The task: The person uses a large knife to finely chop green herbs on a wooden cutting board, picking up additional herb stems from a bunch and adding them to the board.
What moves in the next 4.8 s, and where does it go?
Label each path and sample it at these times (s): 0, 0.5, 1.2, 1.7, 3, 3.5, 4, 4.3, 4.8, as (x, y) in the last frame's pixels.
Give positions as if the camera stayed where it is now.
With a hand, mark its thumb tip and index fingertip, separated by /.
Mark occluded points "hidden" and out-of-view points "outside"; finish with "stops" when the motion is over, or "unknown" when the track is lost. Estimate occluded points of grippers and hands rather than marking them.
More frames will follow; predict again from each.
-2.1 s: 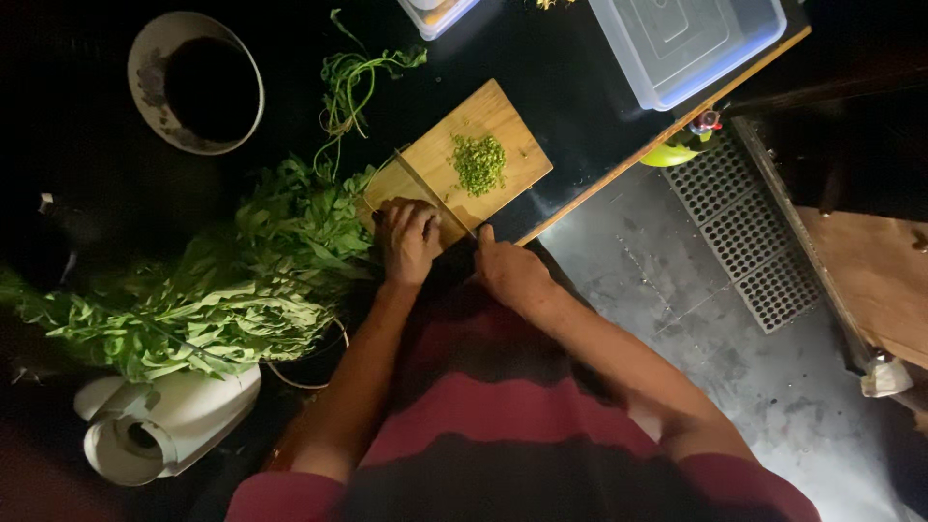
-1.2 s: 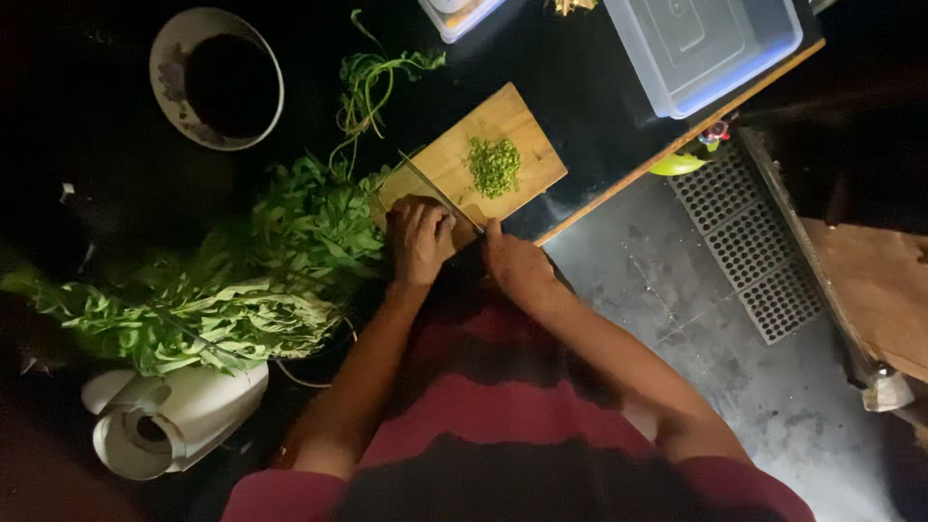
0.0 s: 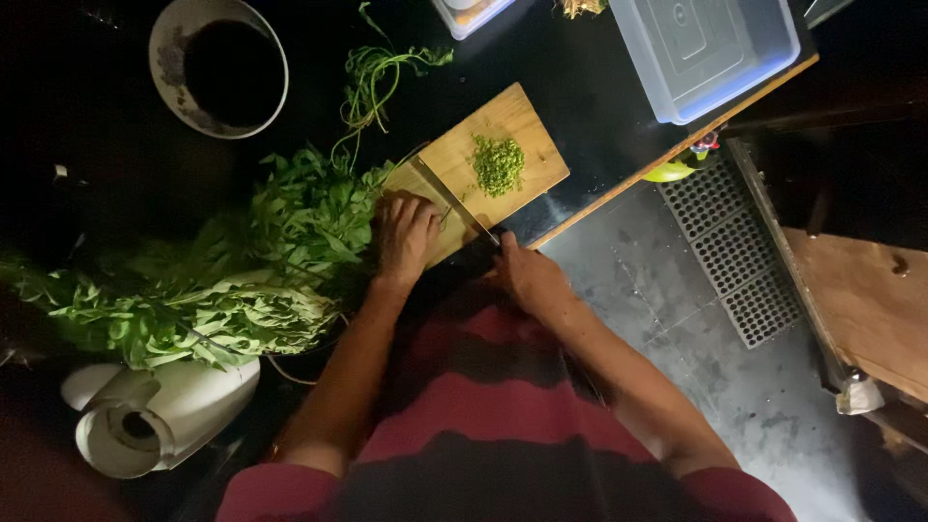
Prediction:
small bunch of leafy herb stems: (444, 215) (444, 217) (443, 223) (427, 237) (448, 221) (446, 220) stops
left hand: (436, 220)/(433, 213) (438, 225)/(432, 212) (436, 228)/(433, 219) (410, 186)/(410, 182) (450, 222)/(444, 216) (451, 224)/(446, 216) (444, 223)/(445, 216) stops
right hand: (496, 260)/(508, 245) (496, 261)/(509, 250) (500, 264)/(513, 251) (500, 265)/(514, 255) (511, 278)/(515, 261) (493, 269)/(499, 249) (487, 275)/(505, 241) (492, 271)/(507, 255) (487, 255)/(497, 244)

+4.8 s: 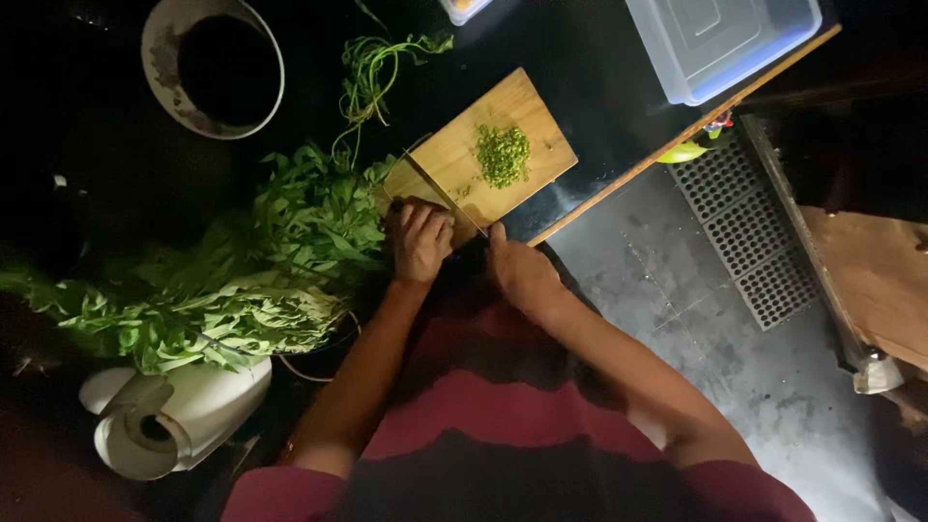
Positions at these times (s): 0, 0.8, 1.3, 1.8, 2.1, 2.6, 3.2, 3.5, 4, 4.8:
large cleaver knife with black handle: (450, 200) (487, 180) (499, 173) (521, 168) (513, 175) (521, 223) (522, 233) (504, 216) (535, 171) (529, 161)
small bunch of leafy herb stems: (448, 212) (451, 218) (439, 234) (408, 111) outside hidden hidden hidden hidden hidden
tangled bunch of long thin herb stems: (370, 71) (370, 71) (370, 71) (370, 71) (370, 71) (370, 71) (370, 71) (370, 71) (369, 83) (332, 76)
pile of chopped green herbs: (502, 154) (502, 154) (502, 154) (502, 154) (502, 154) (516, 186) (478, 178) (467, 197) stops
left hand: (448, 224)/(446, 217) (453, 230)/(447, 219) (450, 230)/(441, 224) (405, 80)/(398, 72) outside (525, 226)/(525, 186) (507, 223)/(491, 179) (451, 162)/(445, 156) (386, 106)/(377, 91) (310, 57)/(327, 63)
right hand: (493, 252)/(503, 241) (518, 241)/(529, 231) (528, 229)/(539, 216) (550, 236)/(555, 227) (553, 240)/(562, 214) (558, 243)/(553, 221) (568, 251)/(560, 223) (573, 249)/(565, 219) (596, 225)/(597, 206) (595, 216)/(592, 196)

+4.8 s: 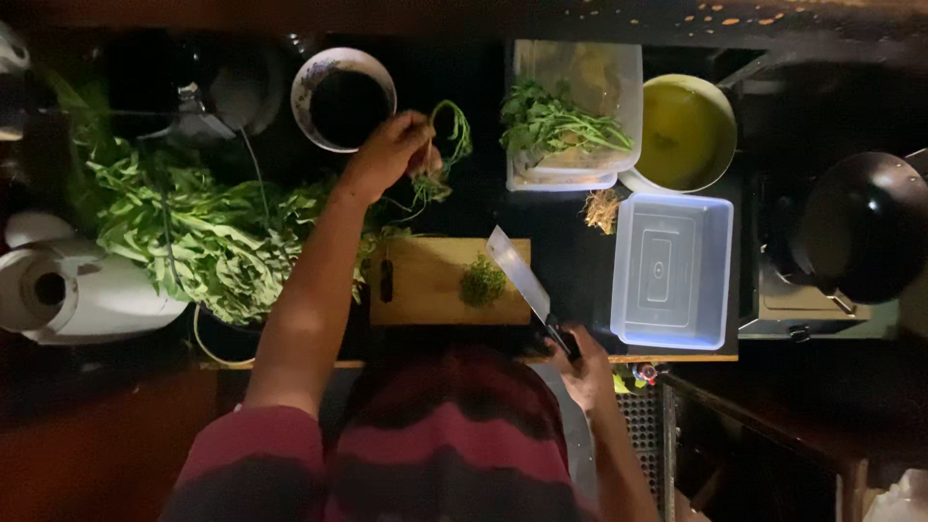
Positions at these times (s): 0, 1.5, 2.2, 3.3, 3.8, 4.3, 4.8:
large cleaver knife with black handle: (525, 281) (442, 310) (434, 286) (497, 309) (583, 275) (598, 209) (500, 290)
tangled bunch of long thin herb stems: (442, 149) (395, 259) (395, 269) (415, 335) (415, 335) (415, 335) (382, 318)
left hand: (428, 127)/(434, 136) (423, 293)/(424, 284) (422, 299)/(422, 290) (448, 382)/(447, 373) (426, 341)/(425, 322) (392, 308)/(397, 291) (385, 301)/(385, 293)
right hand: (553, 348)/(558, 332) (448, 375)/(465, 367) (430, 336)/(451, 330) (460, 373)/(467, 362) (557, 337)/(561, 331) (603, 282)/(611, 264) (501, 354)/(506, 350)

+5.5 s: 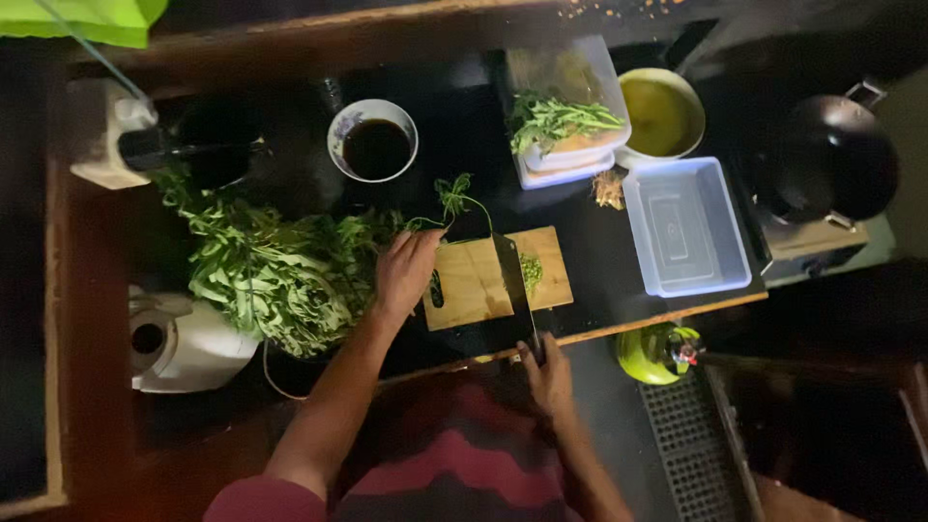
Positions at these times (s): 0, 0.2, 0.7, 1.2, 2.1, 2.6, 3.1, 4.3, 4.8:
large cleaver knife with black handle: (518, 294) (512, 290) (488, 286) (493, 292) (478, 271) (478, 273) (480, 277) (489, 279) (479, 284)
tangled bunch of long thin herb stems: (435, 284) (447, 284) (474, 284) stops
left hand: (431, 248)/(434, 235) (459, 276)/(465, 264) (480, 285)/(476, 276) (480, 285)/(480, 269) (476, 287)/(474, 278) stops
right hand: (522, 345)/(534, 348) (523, 350)/(527, 343) (510, 347)/(519, 343) (512, 346)/(523, 343) (497, 327)/(508, 307) (490, 330)/(507, 319) (489, 333)/(509, 330) (507, 330)/(519, 330) (495, 337)/(509, 339)

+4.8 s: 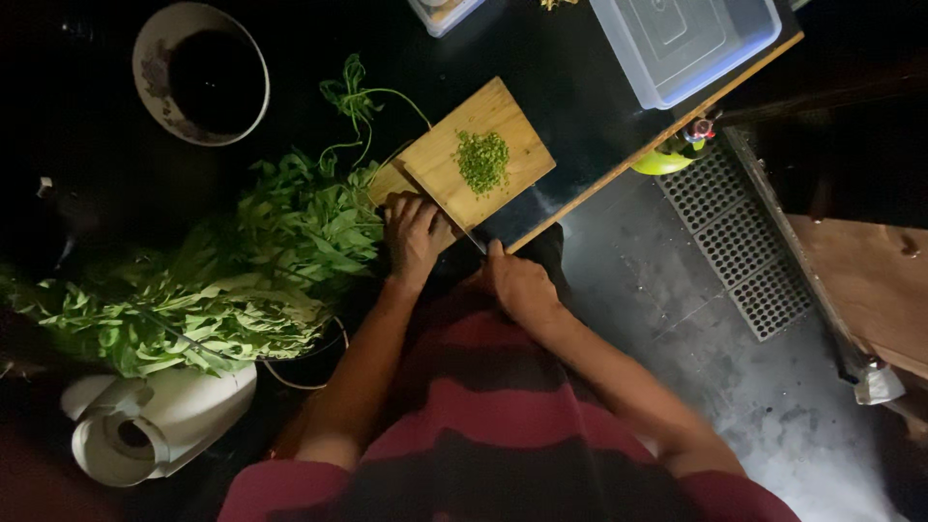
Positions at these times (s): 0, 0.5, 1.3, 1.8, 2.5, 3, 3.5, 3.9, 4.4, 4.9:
large cleaver knife with black handle: (444, 212) (442, 210) (436, 203) (435, 206) (435, 206) (426, 204) (429, 201) (458, 203) (462, 216) (483, 189)
left hand: (443, 212)/(436, 207) (440, 215)/(434, 208) (439, 218)/(432, 213) (439, 221)/(432, 214) (437, 222)/(432, 213) (435, 227)/(431, 215) stops
right hand: (482, 268)/(499, 262) (487, 273)/(492, 242) (474, 254)/(486, 248) (479, 261)/(487, 239) (467, 254)/(481, 246) (465, 258)/(476, 244) (465, 255)/(478, 244) (497, 256)/(505, 233) (504, 256)/(513, 243) (523, 230)/(534, 222)

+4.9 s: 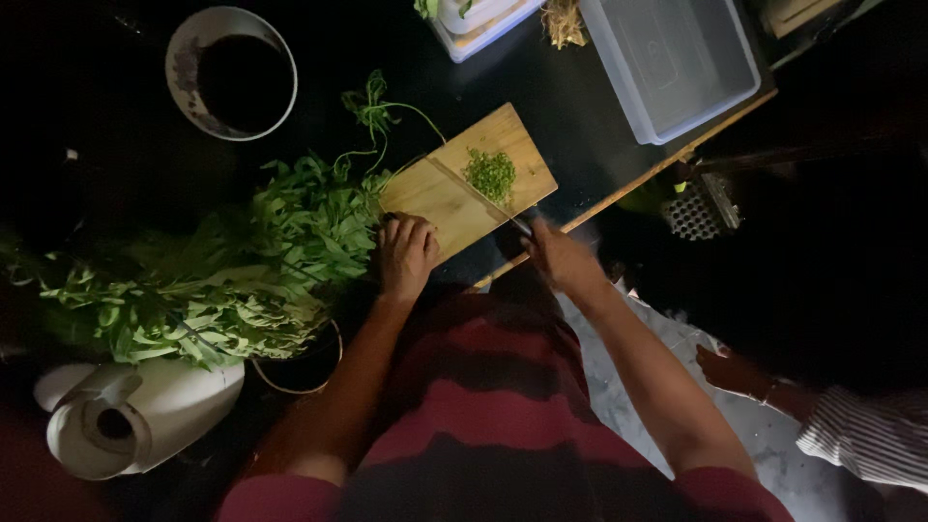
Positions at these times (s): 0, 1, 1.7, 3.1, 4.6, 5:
large cleaver knife with black handle: (486, 200) (433, 213) (440, 219) (439, 225) (437, 224) (451, 219)
right hand: (525, 242)/(536, 234) (475, 268)/(483, 247) (475, 275)/(489, 263) (479, 273)/(487, 260) (480, 276)/(488, 273) (487, 265)/(494, 249)

